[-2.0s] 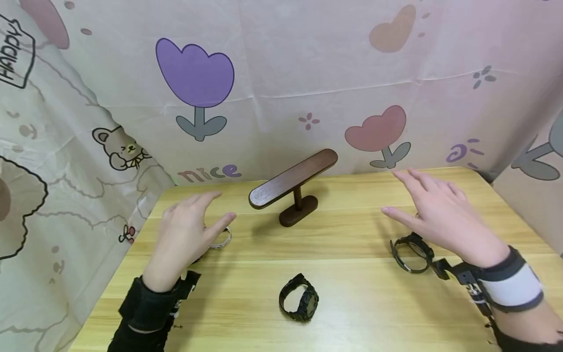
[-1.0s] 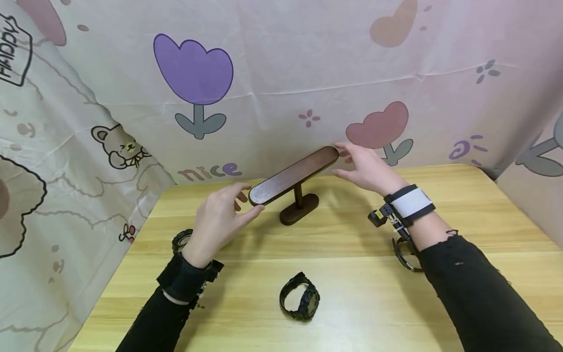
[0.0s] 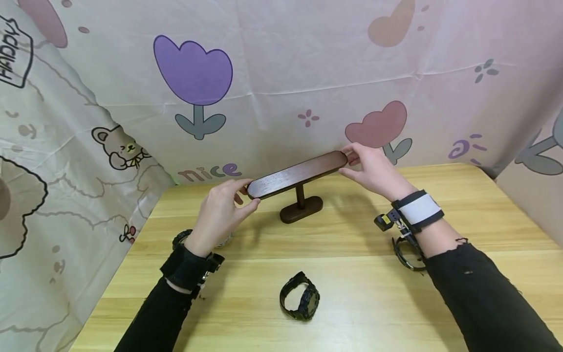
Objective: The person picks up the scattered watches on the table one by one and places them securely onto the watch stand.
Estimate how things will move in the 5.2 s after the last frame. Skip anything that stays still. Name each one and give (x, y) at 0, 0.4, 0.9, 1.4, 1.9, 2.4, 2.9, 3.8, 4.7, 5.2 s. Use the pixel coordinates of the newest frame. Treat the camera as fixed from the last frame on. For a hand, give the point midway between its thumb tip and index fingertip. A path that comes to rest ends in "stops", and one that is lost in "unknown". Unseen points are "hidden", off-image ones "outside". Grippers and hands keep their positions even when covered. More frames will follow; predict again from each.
chunky black sports watch: (301, 296) (301, 296) (301, 296) (301, 296) (301, 296) (301, 296) (301, 296) (302, 297) (300, 285) (298, 262)
left hand: (258, 193) (258, 186) (260, 180) (261, 180) (261, 181) (257, 192) (290, 263) (308, 298) (304, 290) (300, 265)
right hand: (348, 160) (355, 168) (363, 178) (365, 178) (365, 179) (372, 184) (367, 210) (361, 236) (360, 240) (359, 241)

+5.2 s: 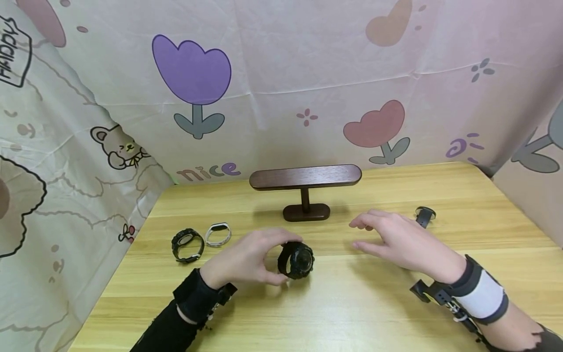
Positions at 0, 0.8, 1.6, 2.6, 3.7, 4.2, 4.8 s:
chunky black sports watch: (296, 260) (294, 233) (304, 235) (316, 245) (320, 248) (322, 246) (337, 231)
left hand: (299, 263) (294, 236) (305, 238) (316, 249) (317, 259) (318, 259) (279, 212)
right hand: (357, 239) (354, 233) (340, 237) (331, 249) (325, 253) (327, 252) (344, 236)

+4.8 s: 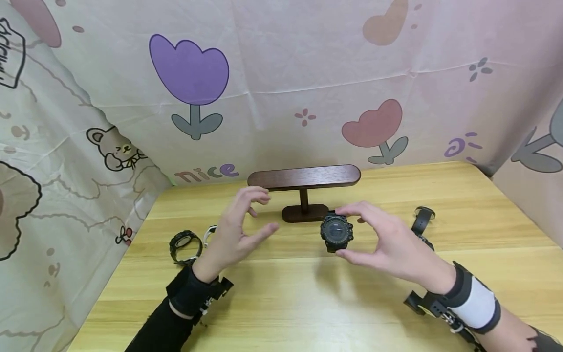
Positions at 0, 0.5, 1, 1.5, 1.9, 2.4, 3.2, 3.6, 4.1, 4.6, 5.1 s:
chunky black sports watch: (336, 232) (352, 215) (362, 200) (367, 187) (371, 182) (368, 174) (355, 173) (350, 173) (345, 174) (338, 174) (331, 173)
left hand: (278, 212) (258, 187) (260, 186) (260, 183) stops
right hand: (344, 237) (361, 219) (371, 203) (376, 190) (380, 184) (377, 176) (364, 175) (360, 175) (353, 176) (346, 176) (339, 176)

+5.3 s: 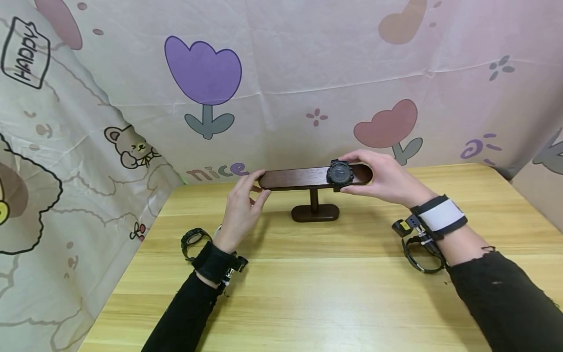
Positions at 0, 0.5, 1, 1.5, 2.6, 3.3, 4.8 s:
chunky black sports watch: (340, 174) (333, 176) (328, 177) stops
left hand: (270, 180) (270, 180) (270, 180) (270, 181) (270, 181) (269, 182) (295, 199)
right hand: (347, 178) (341, 178) (336, 180) (333, 180) (333, 180) (343, 179) (402, 199)

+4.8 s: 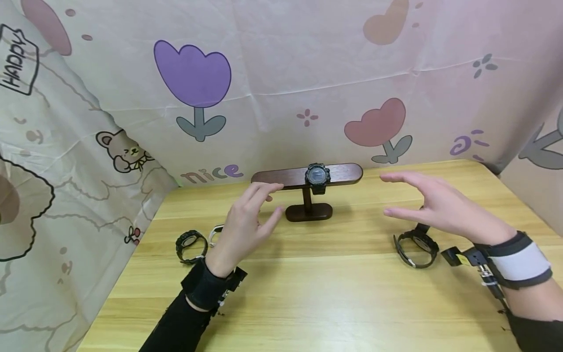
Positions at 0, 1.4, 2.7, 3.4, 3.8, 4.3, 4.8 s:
chunky black sports watch: (416, 248) (416, 248) (414, 252) (414, 253) (413, 252) (399, 247) (398, 247)
left hand: (286, 198) (328, 246) (338, 260) stops
right hand: (391, 195) (431, 240) (424, 248) (417, 256) (416, 255) (400, 249) (404, 255)

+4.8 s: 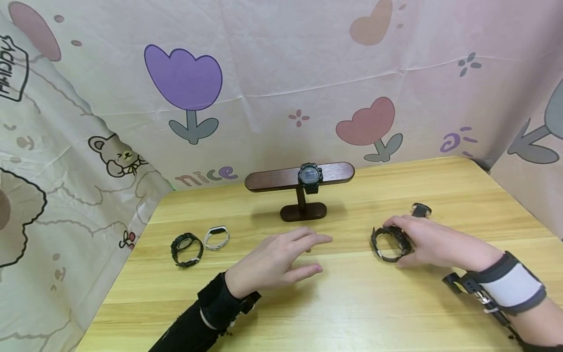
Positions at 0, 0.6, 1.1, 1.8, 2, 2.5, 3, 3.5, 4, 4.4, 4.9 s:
chunky black sports watch: (391, 243) (389, 244) (387, 240) (387, 239) (388, 239) (385, 241) (380, 241) (379, 242) (377, 238) (377, 234) (379, 225)
left hand: (331, 258) (331, 258) (331, 257) (328, 255) (327, 254) (327, 253) (326, 252) (323, 250) (318, 244) (312, 237) (288, 212)
right hand: (396, 251) (394, 252) (390, 246) (389, 244) (389, 245) (385, 247) (381, 247) (379, 248) (379, 245) (380, 239) (381, 230)

